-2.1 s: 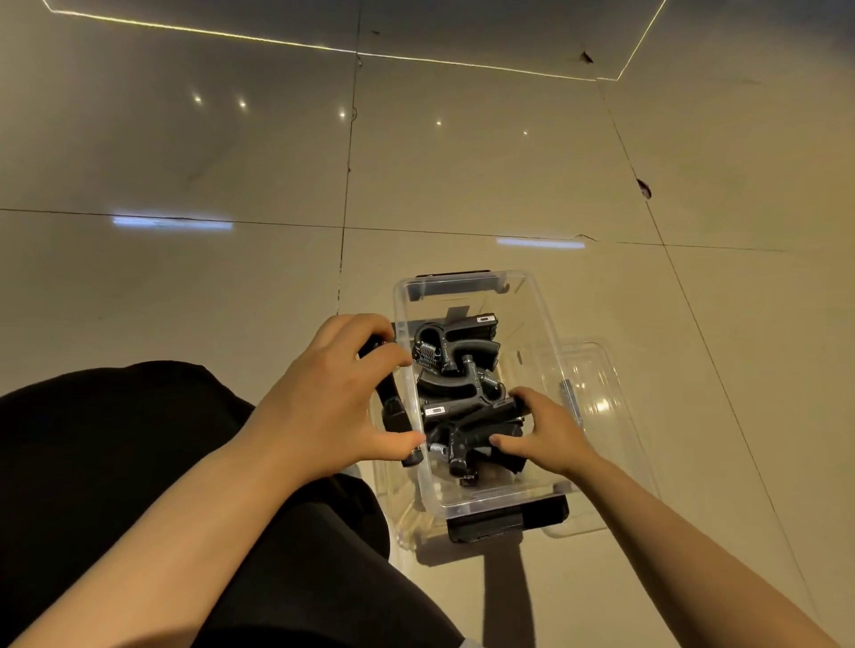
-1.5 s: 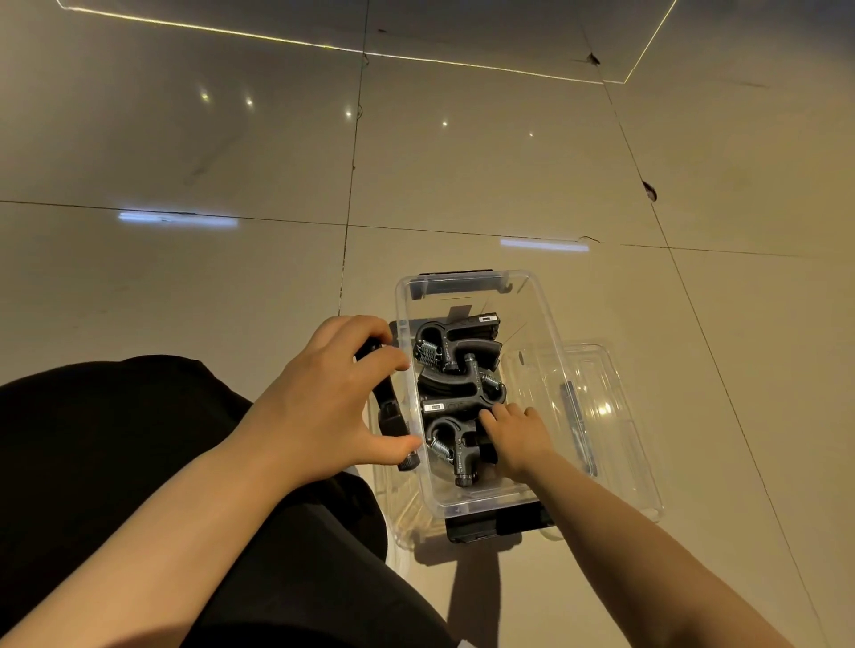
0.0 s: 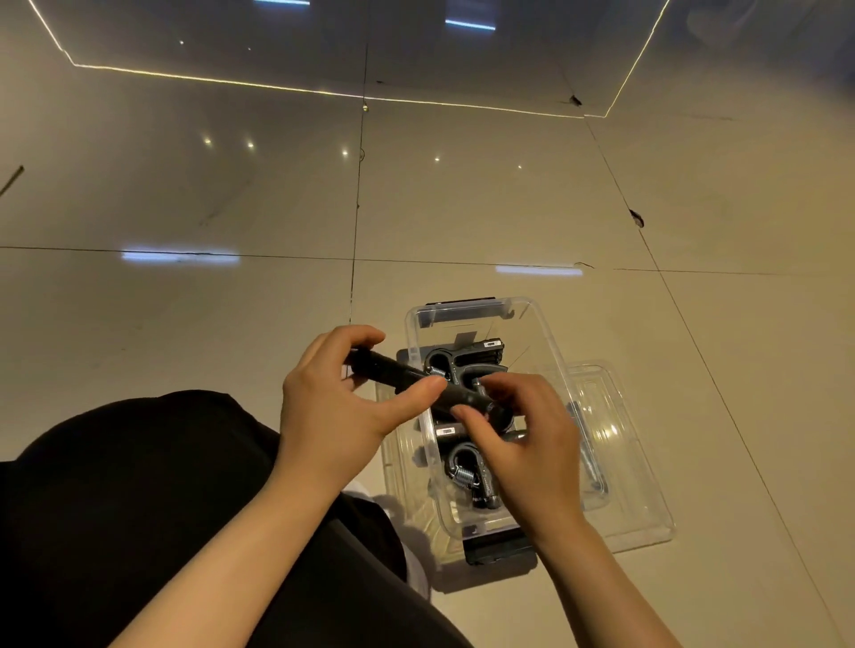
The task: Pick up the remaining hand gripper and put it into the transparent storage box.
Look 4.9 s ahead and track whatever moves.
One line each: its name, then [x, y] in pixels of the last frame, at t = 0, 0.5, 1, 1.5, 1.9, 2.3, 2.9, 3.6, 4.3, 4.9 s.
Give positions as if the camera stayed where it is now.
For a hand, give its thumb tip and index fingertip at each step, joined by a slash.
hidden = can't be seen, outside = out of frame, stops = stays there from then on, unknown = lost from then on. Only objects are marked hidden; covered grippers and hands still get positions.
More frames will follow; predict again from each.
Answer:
black hand gripper: [425, 383] [491, 425] [493, 452] [465, 479] [477, 406] [465, 419] [466, 417] hidden hidden hidden
left hand: [445, 382]/[393, 329] [479, 475]/[478, 374] [446, 517]/[483, 397] [470, 531]/[467, 393] [447, 491]/[435, 355] [410, 434]/[406, 357] [385, 420]/[386, 409] outside outside outside
right hand: [457, 409]/[472, 385] [518, 382]/[524, 345] [498, 395]/[502, 374] [460, 532]/[461, 415] [486, 433]/[473, 375] [469, 444]/[458, 391] [474, 438]/[473, 391] outside outside outside

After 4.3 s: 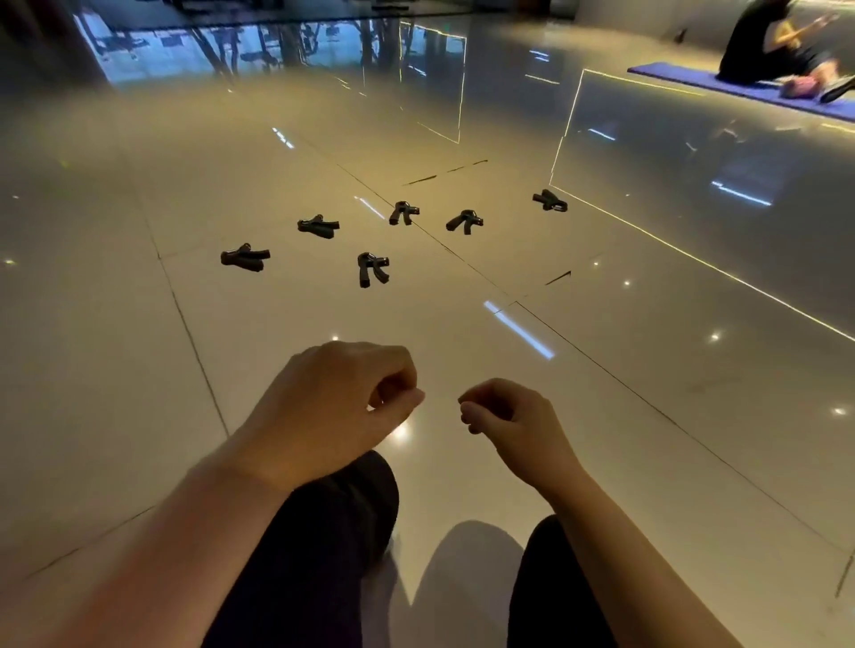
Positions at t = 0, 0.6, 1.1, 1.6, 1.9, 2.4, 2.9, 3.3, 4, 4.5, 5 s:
black hand gripper: [373, 267] [373, 267] [373, 267] [373, 267] [373, 267] [370, 264] [353, 271] [352, 269] [335, 218] [427, 156] [843, 308]
black hand gripper: [244, 258] [244, 258] [244, 258] [244, 258] [244, 258] [244, 258] [245, 258] [259, 269] [290, 176] [373, 132] [738, 260]
left hand: [430, 392]/[416, 399] [339, 225]/[331, 229] [320, 179]/[319, 180] [241, 168]/[243, 168] [258, 170]/[258, 170] [254, 238]/[253, 229] [260, 273]/[264, 247] [280, 270]/[277, 252] [308, 184]/[286, 141] [396, 145]/[371, 80] [797, 323]/[765, 189]
right hand: [466, 408]/[458, 408] [390, 230]/[395, 229] [380, 222]/[384, 219] [342, 234]/[348, 233] [356, 248]/[365, 246] [351, 274]/[377, 268] [348, 282]/[360, 269] [343, 282]/[358, 267] [325, 217]/[337, 195] [392, 154]/[416, 110] [847, 314]/outside

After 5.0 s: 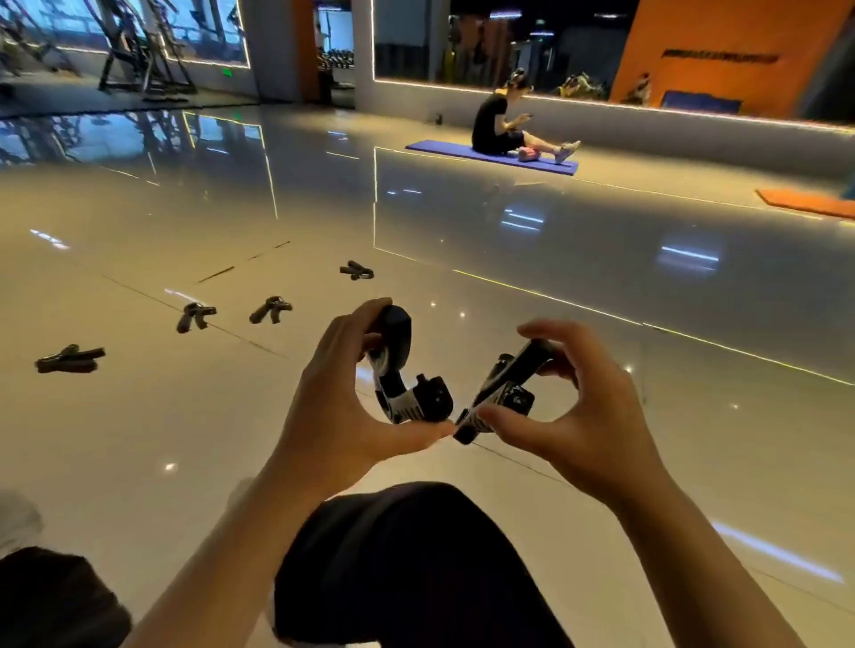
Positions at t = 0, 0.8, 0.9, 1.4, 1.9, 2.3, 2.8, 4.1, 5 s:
black hand gripper: [501, 389] outside outside outside outside outside outside outside outside
black hand gripper: [403, 374] outside outside outside outside outside outside outside outside
left hand: [452, 432]/[403, 305] outside outside outside outside outside outside outside outside
right hand: [479, 418]/[510, 332] outside outside outside outside outside outside outside outside

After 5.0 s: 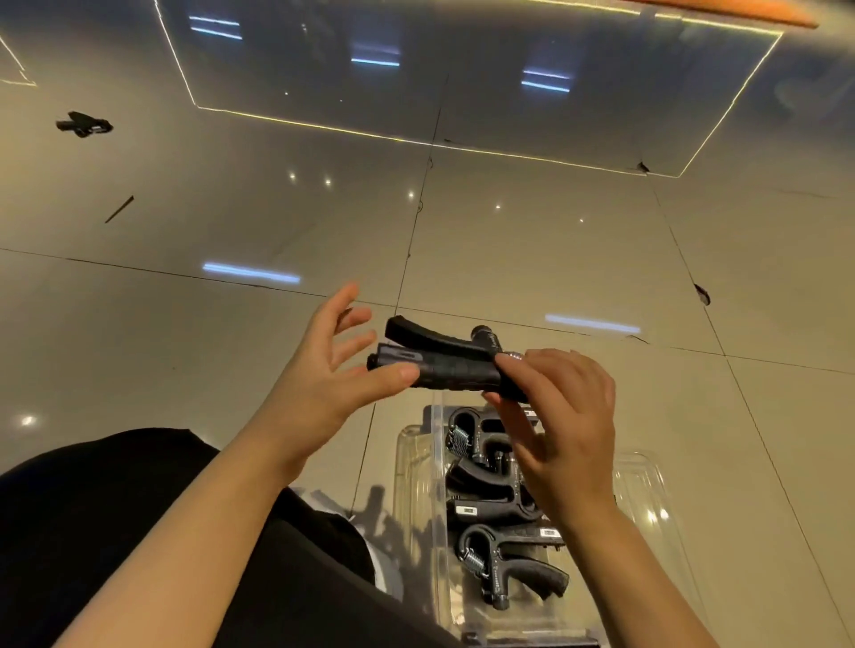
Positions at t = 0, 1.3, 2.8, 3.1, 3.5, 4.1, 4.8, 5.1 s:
black hand gripper: [452, 361] [483, 417] [454, 457] [460, 462] [497, 511] [501, 559] [502, 560] [506, 565]
left hand: [416, 376]/[371, 279] [456, 471]/[441, 386] [461, 517]/[469, 379] [482, 526]/[445, 381] [486, 569]/[477, 415] [462, 489]/[447, 453] [428, 484]/[424, 470] [424, 486]/[422, 466]
right hand: [492, 385]/[501, 354] [540, 453]/[559, 412] [477, 430]/[502, 350] [470, 498]/[485, 385] [519, 548]/[508, 451] [523, 582]/[507, 508] [524, 587]/[514, 515] [517, 558]/[521, 490]

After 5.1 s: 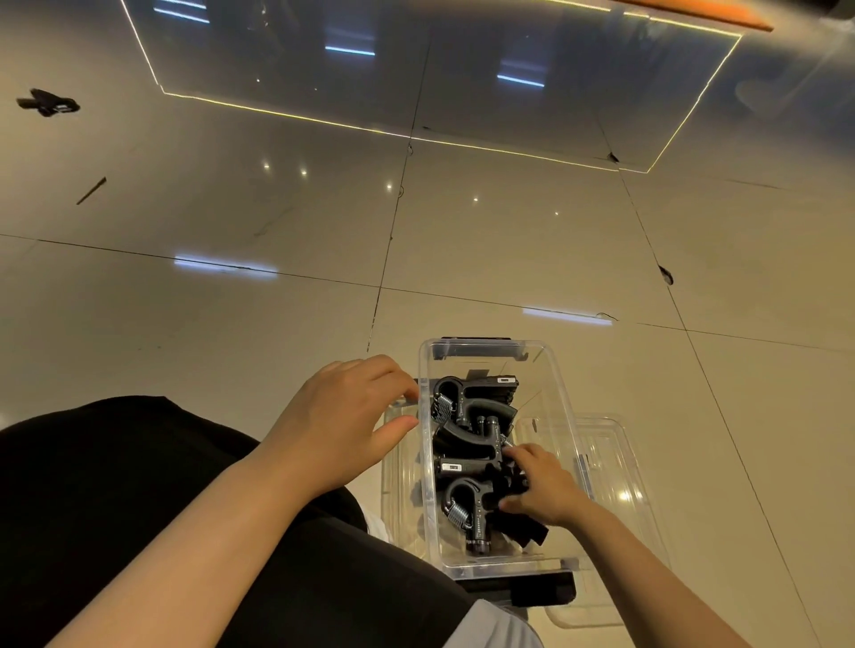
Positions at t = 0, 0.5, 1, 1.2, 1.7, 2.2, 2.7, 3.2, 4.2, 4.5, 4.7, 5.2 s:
black hand gripper: [48, 103] [48, 103] [48, 103] [48, 103] [48, 103] [48, 103] [48, 103] [48, 103] [48, 103] [41, 111] [32, 131] [31, 143]
left hand: [417, 416]/[414, 406] [322, 340]/[320, 306] outside outside outside outside outside outside outside outside outside outside
right hand: [498, 503]/[501, 446] [372, 358]/[359, 345] outside outside outside outside outside outside [22, 108]/[32, 99] [30, 119]/[40, 108] [26, 138]/[29, 128] outside/[9, 127]

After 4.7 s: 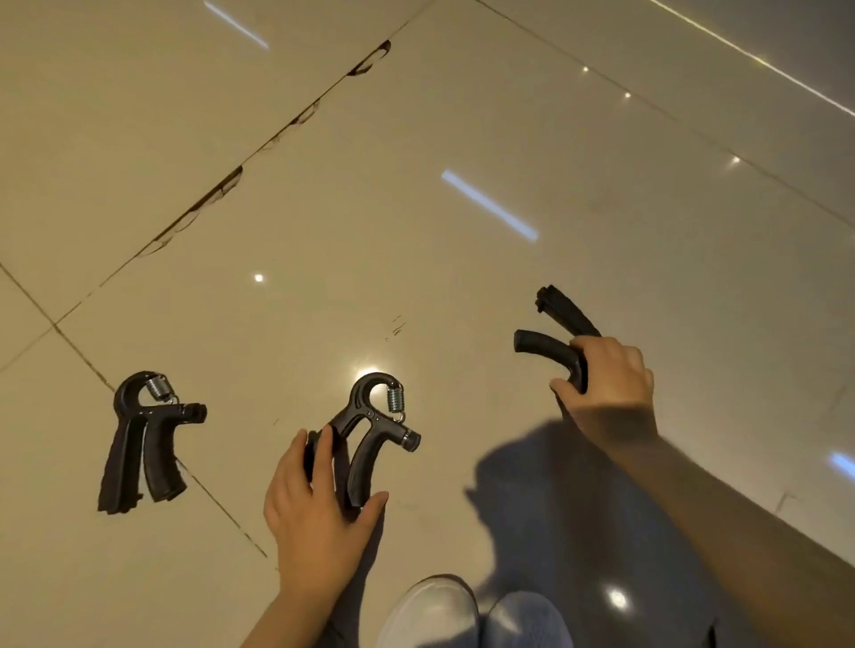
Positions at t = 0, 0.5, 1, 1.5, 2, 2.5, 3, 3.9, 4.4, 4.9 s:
black hand gripper: [564, 339] [563, 398] [668, 601] hidden hidden hidden hidden hidden hidden hidden
black hand gripper: [363, 434] [360, 433] outside hidden hidden hidden hidden hidden hidden hidden
left hand: [382, 489]/[329, 435] [364, 500]/[293, 431] outside unknown
right hand: [560, 386]/[570, 352] [503, 417]/[534, 336] outside/[699, 563] unknown

